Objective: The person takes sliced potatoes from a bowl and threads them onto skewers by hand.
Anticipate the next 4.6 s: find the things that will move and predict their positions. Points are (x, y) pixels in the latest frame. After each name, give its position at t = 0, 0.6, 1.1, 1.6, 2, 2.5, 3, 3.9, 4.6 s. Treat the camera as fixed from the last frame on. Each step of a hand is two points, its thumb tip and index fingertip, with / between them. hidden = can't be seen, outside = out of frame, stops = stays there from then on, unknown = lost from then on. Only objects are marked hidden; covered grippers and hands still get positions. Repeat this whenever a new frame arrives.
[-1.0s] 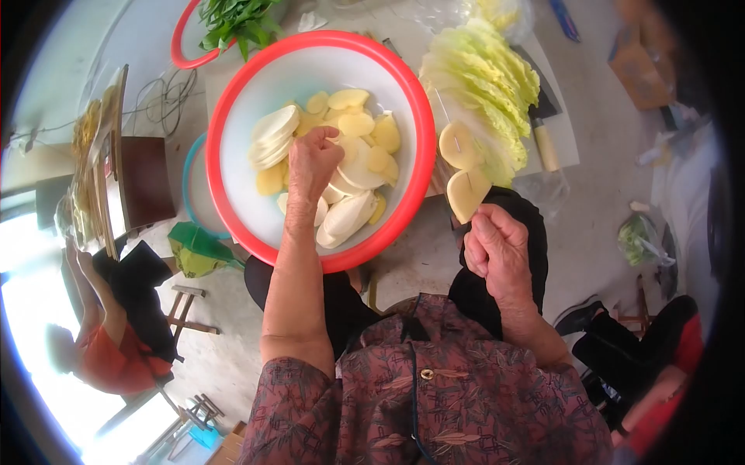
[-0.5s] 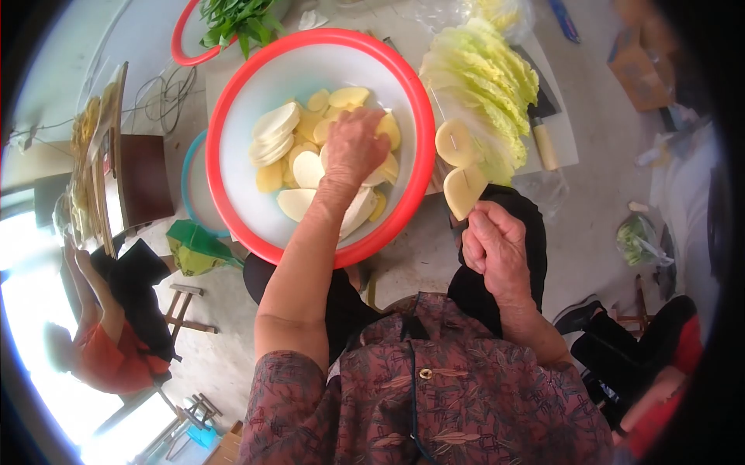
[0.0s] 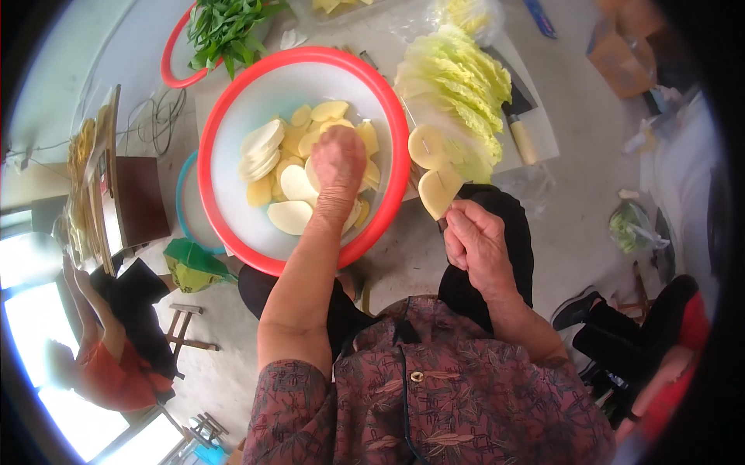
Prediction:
skewer with potato slices: (434, 171) (393, 242) (381, 278) (381, 291) (380, 290) (373, 292) (381, 288) (369, 293) (376, 300)
round yellow potato slice: hidden (298, 184) (280, 242) (286, 252) (290, 242) (290, 238) (295, 245) (308, 258) (319, 264)
left hand: (354, 138)/(350, 141) (286, 202)/(287, 188) (272, 262)/(270, 241) (275, 270)/(269, 251) (278, 262)/(278, 238) (279, 258)/(282, 239) (286, 267)/(288, 234) (299, 273)/(289, 253) (312, 276)/(298, 264)
right hand: (454, 213)/(438, 215) (431, 276)/(423, 257) (425, 313)/(416, 296) (428, 320)/(420, 306) (425, 321)/(419, 306) (421, 321)/(413, 309) (424, 316)/(419, 303) (414, 324)/(405, 311) (421, 330)/(413, 317)

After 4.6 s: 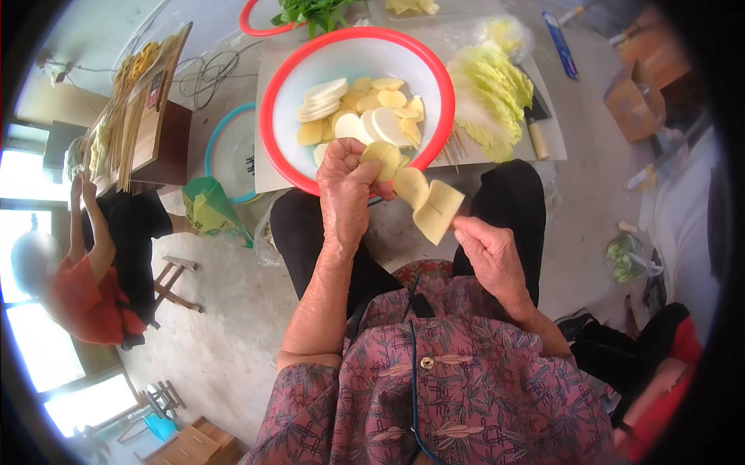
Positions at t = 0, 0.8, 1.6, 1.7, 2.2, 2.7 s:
skewer with potato slices: (424, 199) (417, 188) (392, 188) (391, 190) (386, 194) (388, 196)
round yellow potato slice: (381, 159) (383, 155) (360, 144) (359, 145) (351, 150) (351, 155)
left hand: (377, 161)/(367, 149) (379, 157)/(371, 150) (370, 139)/(367, 133) (369, 142)/(367, 136) (364, 150)/(360, 142) (361, 149)/(358, 144)
right hand: (460, 232)/(453, 222) (449, 220)/(439, 212) (426, 231)/(415, 223) (425, 231)/(414, 223) (418, 231)/(407, 220) (415, 227)/(407, 220)

